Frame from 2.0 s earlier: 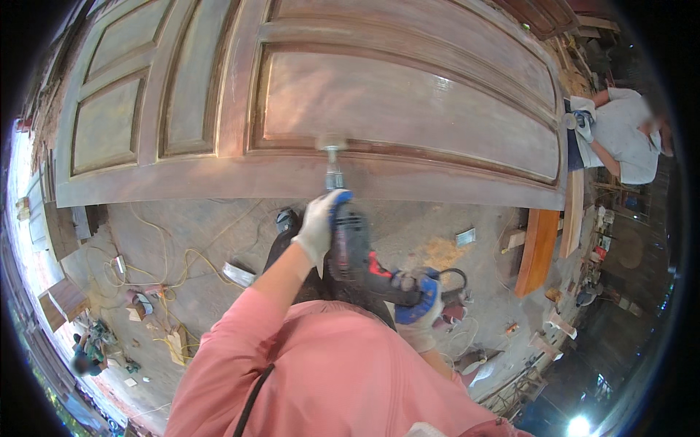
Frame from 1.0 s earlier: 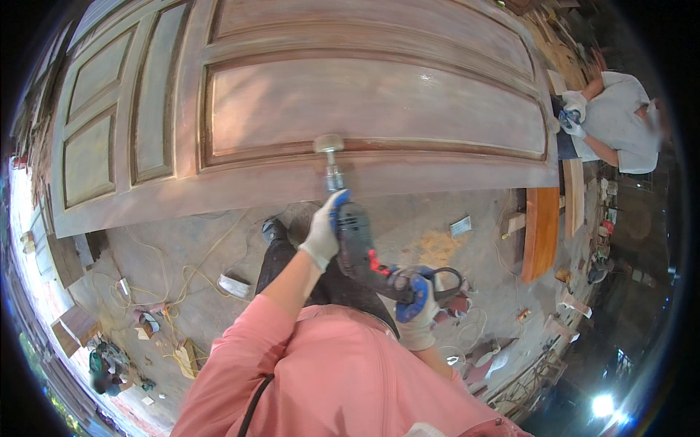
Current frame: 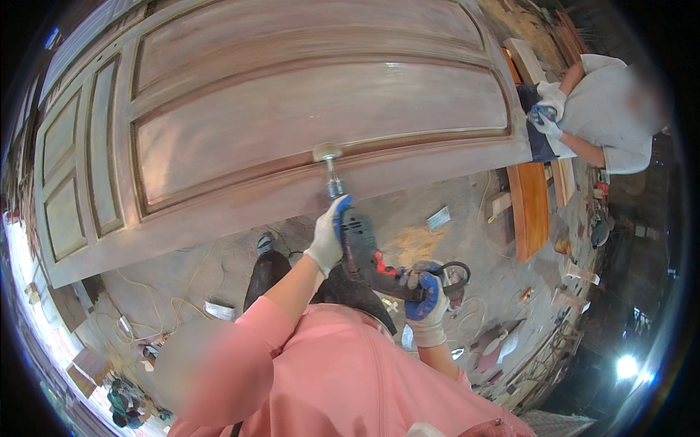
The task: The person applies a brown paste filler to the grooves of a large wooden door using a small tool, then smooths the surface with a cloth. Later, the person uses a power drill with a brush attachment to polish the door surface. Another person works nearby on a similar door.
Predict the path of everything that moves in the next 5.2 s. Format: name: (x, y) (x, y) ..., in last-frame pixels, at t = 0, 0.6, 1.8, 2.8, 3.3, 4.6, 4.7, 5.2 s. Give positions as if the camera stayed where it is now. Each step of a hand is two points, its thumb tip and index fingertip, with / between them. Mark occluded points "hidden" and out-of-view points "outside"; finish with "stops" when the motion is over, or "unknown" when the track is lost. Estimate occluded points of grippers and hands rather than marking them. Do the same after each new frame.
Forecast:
gray power drill with brush attachment: (360, 247) (409, 232) (494, 206) (499, 204) (499, 204) (514, 228) (507, 234) (435, 152)
left hand: (342, 197)/(351, 205) (385, 189)/(395, 196) (477, 167)/(480, 174) (484, 166)/(487, 174) (483, 167)/(484, 174) (465, 208)/(476, 194) (456, 213)/(465, 199) (369, 130)/(379, 125)
right hand: (423, 276)/(419, 274) (467, 258)/(462, 257) (535, 227)/(533, 224) (536, 225)/(535, 222) (538, 226)/(536, 222) (561, 194)/(555, 192) (560, 190)/(555, 188) (514, 103)/(506, 104)

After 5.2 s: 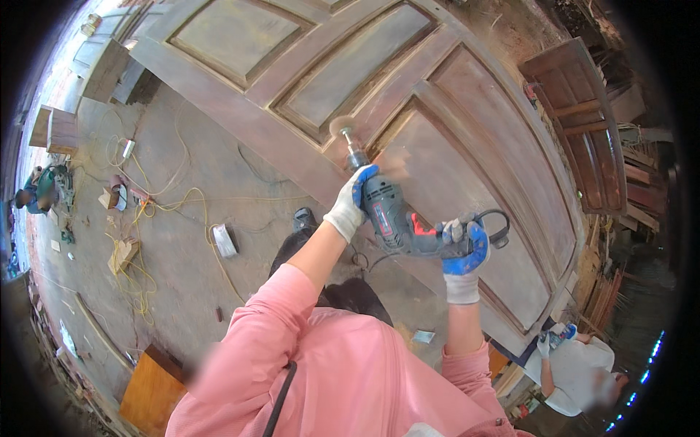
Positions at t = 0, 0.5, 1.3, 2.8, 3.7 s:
gray power drill with brush attachment: (388, 214) (391, 211) (399, 201) (439, 157) (438, 214)
left hand: (368, 170)/(377, 174) (365, 176)/(373, 177) (364, 167)/(373, 169) (405, 117)/(409, 123) (412, 172)/(414, 171)
right hand: (472, 228)/(464, 223) (480, 206)/(472, 203) (483, 190)/(474, 187) (513, 153)/(504, 150) (534, 216)/(524, 202)

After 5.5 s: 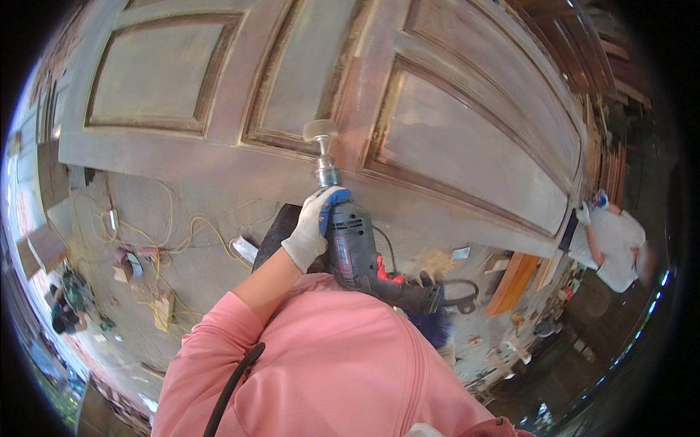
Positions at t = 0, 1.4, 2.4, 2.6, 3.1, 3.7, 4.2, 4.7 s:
gray power drill with brush attachment: (353, 247) (269, 264) (311, 263) (304, 265) (303, 264) (306, 262) (264, 254) (236, 247)
left hand: (338, 190)/(345, 190) (271, 201)/(276, 208) (322, 200)/(326, 206) (323, 202)/(327, 208) (316, 206)/(320, 210) (318, 200)/(323, 206) (277, 192)/(282, 197) (250, 192)/(256, 199)
right hand: (443, 300)/(425, 277) (342, 313)/(326, 314) (378, 325)/(363, 324) (375, 324)/(360, 324) (371, 323)/(354, 323) (368, 321)/(355, 323) (325, 314)/(312, 318) (298, 314)/(280, 316)

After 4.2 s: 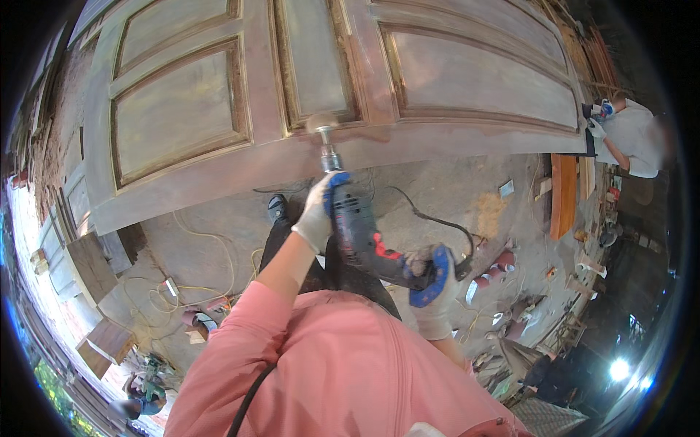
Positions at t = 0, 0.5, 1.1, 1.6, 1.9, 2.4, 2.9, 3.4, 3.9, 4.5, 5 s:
gray power drill with brush attachment: (354, 226) (327, 229) (334, 234) (314, 234) (337, 235) (368, 179) (379, 141) (395, 125) (388, 128) (396, 133) (389, 127)
left hand: (340, 172)/(345, 176) (317, 180)/(324, 184) (323, 179)/(328, 184) (302, 179)/(309, 185) (324, 176)/(327, 182) (333, 141)/(343, 143) (328, 128)/(334, 123) (338, 115)/(344, 111) (330, 120)/(336, 114) (335, 123)/(341, 118) (330, 117)/(337, 111)
right hand: (437, 248)/(426, 258) (414, 259)/(398, 270) (417, 262)/(406, 269) (404, 258)/(389, 266) (428, 257)/(412, 264) (475, 145)/(457, 157) (454, 68)/(443, 82) (459, 41)/(450, 59) (448, 45)/(439, 63) (451, 41)/(444, 58) (450, 38)/(442, 58)

